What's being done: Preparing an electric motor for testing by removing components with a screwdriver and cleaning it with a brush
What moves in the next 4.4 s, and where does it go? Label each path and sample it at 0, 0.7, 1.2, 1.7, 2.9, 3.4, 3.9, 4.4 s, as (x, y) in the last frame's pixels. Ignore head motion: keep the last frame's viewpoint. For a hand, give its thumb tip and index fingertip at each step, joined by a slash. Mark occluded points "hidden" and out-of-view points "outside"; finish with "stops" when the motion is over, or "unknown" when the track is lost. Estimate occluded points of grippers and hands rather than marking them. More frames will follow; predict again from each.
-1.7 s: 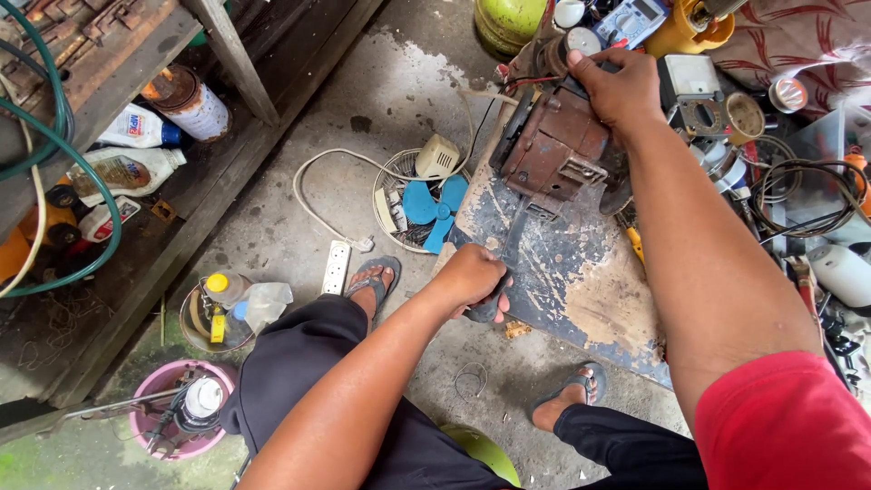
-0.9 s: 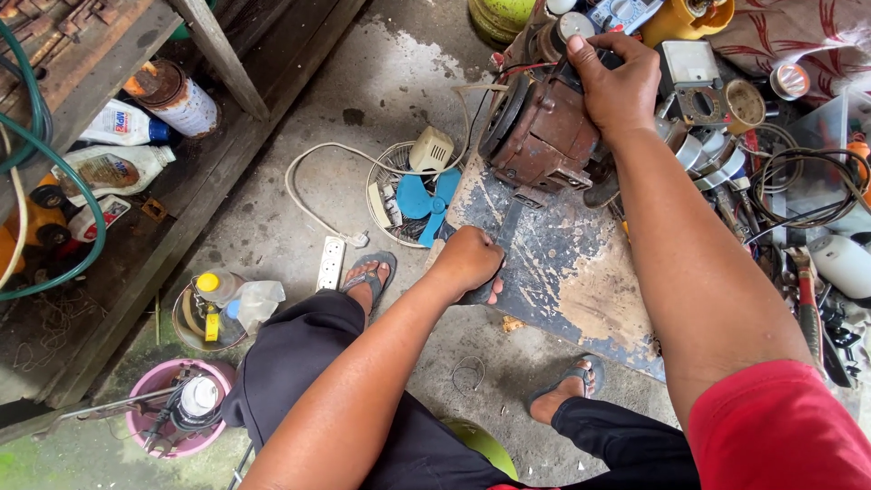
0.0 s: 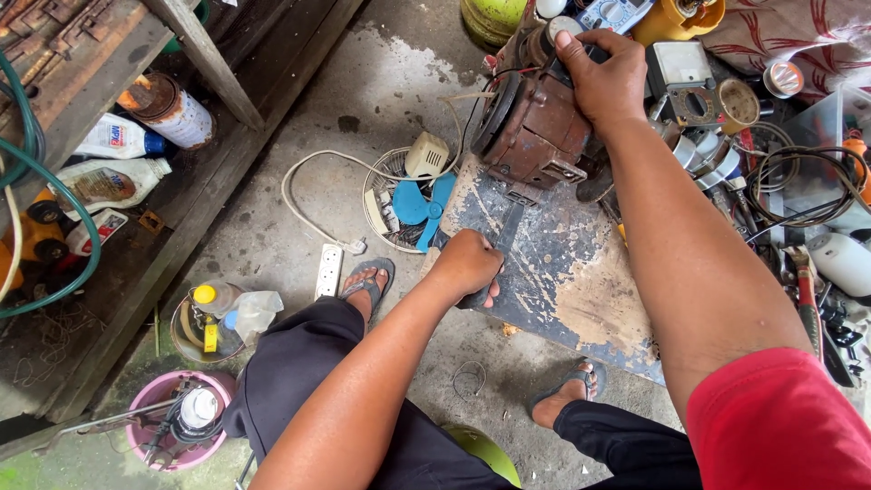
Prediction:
rusty brown electric motor with black box and white cord: (539, 129) (533, 130) (536, 128) (532, 133) (523, 186) (504, 219) (509, 230) (515, 232)
black rubber strap: (502, 245) (505, 247) (504, 245) (505, 246) (486, 290) (473, 311) (479, 313) (494, 335)
left hand: (498, 255)/(498, 269) (496, 255)/(502, 272) (494, 255)/(502, 272) (494, 257)/(501, 271) (475, 293)/(474, 320) (479, 312)/(478, 337) (476, 319)/(463, 320) (477, 273)/(473, 234)
right hand: (560, 36)/(573, 42) (551, 40)/(564, 39) (555, 39)/(569, 41) (547, 43)/(564, 44) (509, 185)/(545, 142) (471, 250)/(500, 205) (480, 268)/(510, 224) (576, 278)/(600, 236)

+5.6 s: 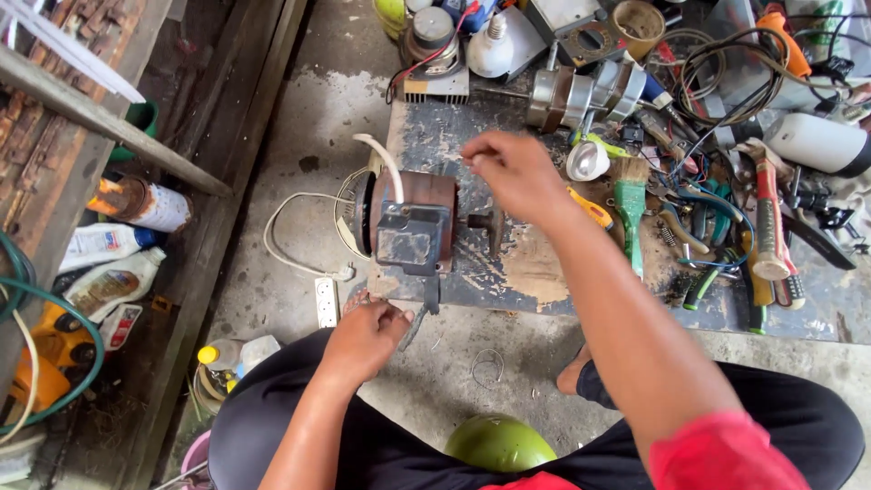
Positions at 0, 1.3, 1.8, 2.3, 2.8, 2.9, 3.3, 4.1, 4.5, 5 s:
rusty brown electric motor with black box and white cord: (412, 220) (415, 223) (428, 174) (433, 155) (418, 148) (415, 148) (409, 149) (433, 130) (440, 105) (444, 98)
black rubber strap: (430, 297) hidden (447, 279) (447, 279) (440, 259) (441, 261) (443, 258) (437, 261) hidden hidden
left hand: (405, 318)/(400, 324) (469, 259)/(405, 229) (469, 204)/(405, 197) (462, 187)/(408, 189) (444, 239)/(420, 222) (443, 247)/(424, 225) (443, 251)/(435, 221) (447, 255)/(440, 241) (440, 282)/(443, 280) (440, 291)/(439, 283)
right hand: (478, 165)/(462, 158) (445, 174)/(452, 167) (461, 137)/(463, 130) (463, 112)/(457, 108) (420, 135)/(422, 111) (421, 165)/(422, 111) (427, 192)/(410, 128) (420, 199)/(416, 126) (428, 189)/(420, 109) (436, 196)/(422, 104)

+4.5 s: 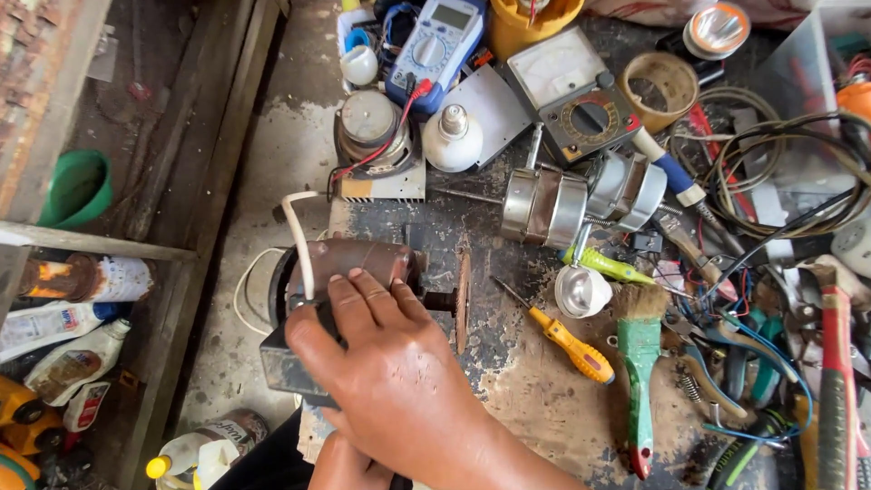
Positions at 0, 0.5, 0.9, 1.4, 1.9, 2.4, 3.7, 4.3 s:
rusty brown electric motor with black box and white cord: (343, 302) (350, 289) (355, 301) (340, 329) (324, 363) (308, 366) (327, 358) (322, 357)
black rubber strap: hidden hidden hidden (399, 412) (407, 383) (397, 383) (401, 385) (406, 385)
left hand: (389, 447)/(399, 430) (390, 459)/(394, 435) (391, 456)/(384, 432) (405, 422)/(385, 391) (417, 403)/(390, 390) (409, 400)/(386, 389) (411, 403)/(389, 388) (417, 403)/(395, 391)
right hand: (337, 406)/(305, 323) (345, 424)/(310, 312) (338, 392)/(330, 331) (363, 412)/(319, 329) (361, 401)/(331, 345) (347, 406)/(323, 347) (352, 401)/(356, 345) (349, 400)/(352, 346)

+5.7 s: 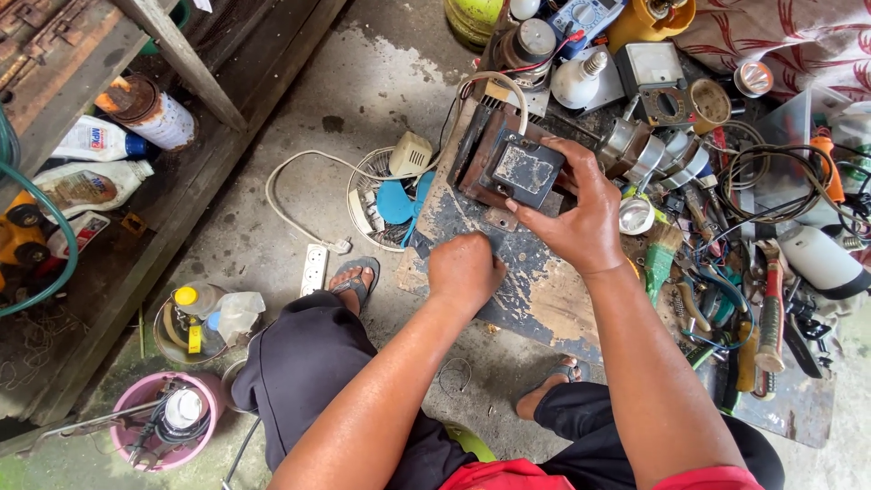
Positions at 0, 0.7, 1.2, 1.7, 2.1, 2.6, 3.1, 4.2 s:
rusty brown electric motor with black box and white cord: (514, 158) (519, 166) (530, 163) (542, 149) (541, 151) (531, 165) (523, 167) (514, 166)
black rubber strap: (495, 253) (487, 266) hidden hidden hidden hidden (484, 278) (484, 278)
left hand: (495, 266)/(482, 262) (494, 265)/(477, 258) (483, 274)/(469, 273) (452, 301)/(440, 300) (479, 274)/(470, 275) (500, 241)/(492, 243) (465, 213)/(451, 193) (434, 199)/(433, 167)
right hand: (511, 201)/(554, 143) (517, 203)/(565, 148) (538, 196)/(563, 158) (549, 173)/(559, 161) (547, 183)/(569, 151) (534, 209)/(561, 155) (531, 210)/(557, 159) (518, 206)/(557, 157)

